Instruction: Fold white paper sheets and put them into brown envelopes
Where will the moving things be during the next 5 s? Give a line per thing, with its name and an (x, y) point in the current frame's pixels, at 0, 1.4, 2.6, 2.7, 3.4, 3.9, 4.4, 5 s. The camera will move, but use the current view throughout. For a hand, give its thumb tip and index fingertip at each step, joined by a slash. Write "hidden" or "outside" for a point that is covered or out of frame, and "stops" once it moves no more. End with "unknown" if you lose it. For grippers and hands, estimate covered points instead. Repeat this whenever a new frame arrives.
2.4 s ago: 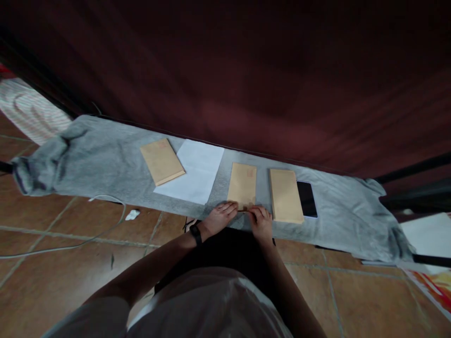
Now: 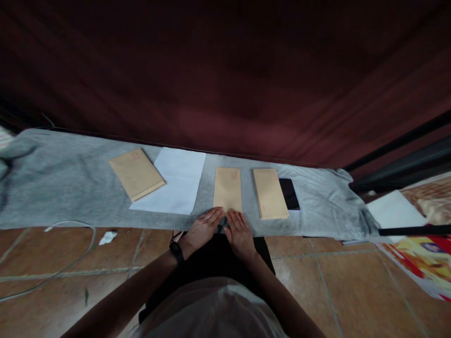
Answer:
left hand: (213, 224)/(225, 215) (239, 188)/(241, 178) (219, 213)/(218, 197) (219, 212)/(215, 195) (232, 207)/(227, 198) (221, 210)/(219, 200) (237, 199)/(240, 189) (236, 188)/(240, 179)
right hand: (228, 228)/(228, 213) (234, 226)/(233, 213) (234, 223)/(231, 213) (234, 223)/(232, 213) (239, 206)/(235, 208) (235, 219)/(231, 213) (227, 226)/(231, 211) (228, 225)/(230, 209)

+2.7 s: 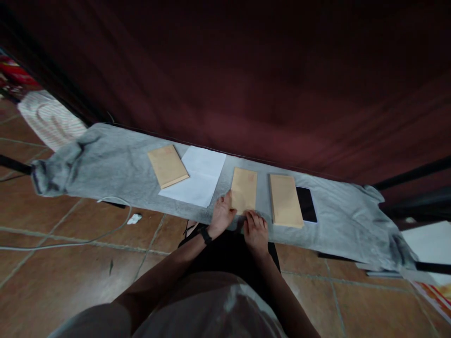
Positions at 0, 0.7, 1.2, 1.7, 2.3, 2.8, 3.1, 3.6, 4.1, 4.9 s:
brown envelope: (244, 191) (251, 184) (244, 190) (243, 188) (243, 190) (244, 188) (244, 188) (244, 191) (247, 188) (287, 198)
left hand: (233, 209)/(232, 193) (247, 205)/(243, 196) (235, 208)/(234, 198) (252, 200)/(256, 190) (252, 189)/(257, 182) (245, 209)/(252, 201) (241, 219)/(249, 208) (232, 229)/(238, 214) (237, 229)/(242, 212) (236, 228)/(241, 215)
right hand: (247, 222)/(245, 213) (254, 205)/(249, 207) (248, 218)/(245, 212) (239, 224)/(245, 210) (241, 223)/(245, 208) (242, 224)/(246, 210) (243, 222)/(246, 209) (254, 217)/(254, 208) (256, 208)/(258, 206) (302, 218)/(302, 215)

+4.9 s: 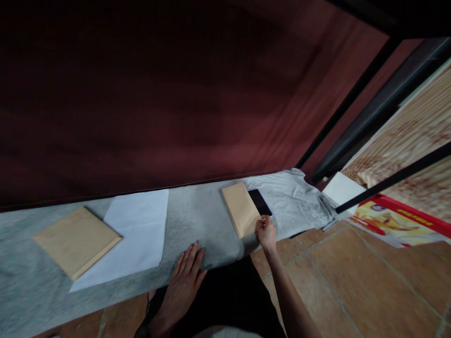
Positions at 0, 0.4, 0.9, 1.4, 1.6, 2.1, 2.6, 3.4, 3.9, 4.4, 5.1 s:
white paper sheet: (130, 236) (130, 236) (130, 236) (130, 236) (130, 236) (130, 234) (150, 240) (202, 228) (198, 227) (191, 226) (193, 224)
white paper sheet: hidden hidden hidden hidden hidden hidden (120, 209) (142, 231) (143, 229) (121, 239) (119, 242)
left hand: (203, 270)/(204, 251) (204, 270)/(205, 252) (204, 271)/(205, 251) (202, 270)/(203, 250) (202, 270)/(203, 251) (159, 263)/(153, 253) (173, 266)/(182, 258) (162, 260)/(156, 246) (128, 281)/(147, 264) (103, 291)/(117, 273) (193, 248)/(195, 229)
right hand: (260, 221)/(259, 217) (258, 223)/(260, 219) (257, 223)/(257, 219) (249, 224)/(249, 218) (249, 226)/(248, 219) (229, 238)/(226, 231) (214, 242)/(210, 237) (229, 233)/(229, 224) (226, 232)/(226, 224) (219, 232)/(218, 222) (200, 237)/(197, 224)

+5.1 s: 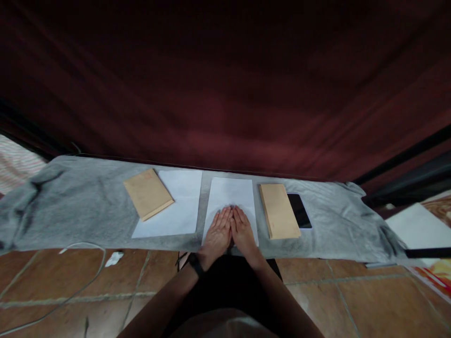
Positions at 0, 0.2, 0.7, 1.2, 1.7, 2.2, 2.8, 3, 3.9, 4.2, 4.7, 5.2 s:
white paper sheet: (231, 208) (231, 208) (232, 208) (231, 208) (230, 208) (230, 209) (230, 210) (230, 211) (231, 209) (231, 211) (231, 207) (231, 187)
left hand: (228, 229)/(232, 213) (231, 228)/(234, 213) (221, 223)/(221, 206) (233, 204)/(237, 193) (221, 190)/(219, 180) (233, 200)/(235, 190) (233, 223)/(234, 209) (233, 224)/(234, 210) (220, 222)/(220, 209) (216, 202)/(213, 197) (219, 198)/(214, 197) (212, 182)/(208, 182)
right hand: (235, 222)/(233, 209) (234, 223)/(236, 210) (242, 223)/(248, 209) (235, 203)/(237, 193) (236, 203)/(240, 193) (237, 204)/(240, 193) (238, 205)/(240, 194) (237, 210)/(238, 199) (246, 245)/(250, 227) (246, 244)/(250, 227) (251, 226)/(255, 213) (257, 192)/(252, 188)

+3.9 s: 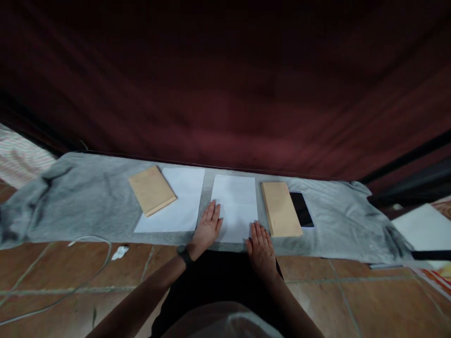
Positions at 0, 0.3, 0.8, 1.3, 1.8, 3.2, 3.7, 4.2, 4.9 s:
white paper sheet: (233, 207) (233, 208) (232, 203) (232, 184) (234, 195) (231, 203) stops
left hand: (222, 219)/(221, 206) (218, 199)/(214, 194) (220, 195)/(215, 194) (213, 179)/(209, 179) (209, 200)/(208, 199) (207, 212)/(203, 219) (208, 207)/(207, 209) (207, 208)/(206, 205) (226, 209)/(223, 196)
right hand: (247, 241)/(251, 225) (247, 241)/(251, 224) (252, 224)/(256, 211) (258, 189)/(253, 186) (258, 209)/(254, 203) (252, 217)/(251, 218) (252, 213)/(254, 205) (232, 211)/(234, 199) (241, 211)/(244, 200)

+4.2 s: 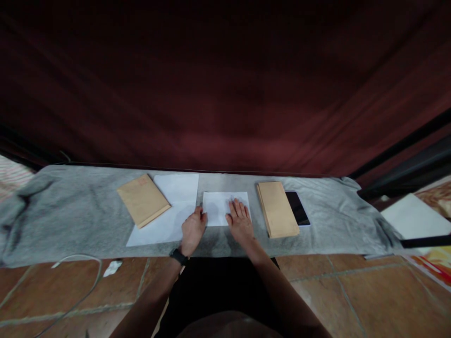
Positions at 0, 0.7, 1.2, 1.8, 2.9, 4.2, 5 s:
left hand: (203, 215)/(202, 212) (223, 214)/(219, 201) (219, 214)/(216, 201) (235, 207)/(232, 197) (211, 211)/(206, 201) (213, 220)/(206, 202) (230, 207)/(232, 197)
right hand: (228, 216)/(230, 203) (238, 215)/(240, 203) (222, 206)/(223, 196) (240, 208)/(241, 197) (238, 207)/(242, 195) (235, 230)/(231, 218) (232, 245)/(229, 230)

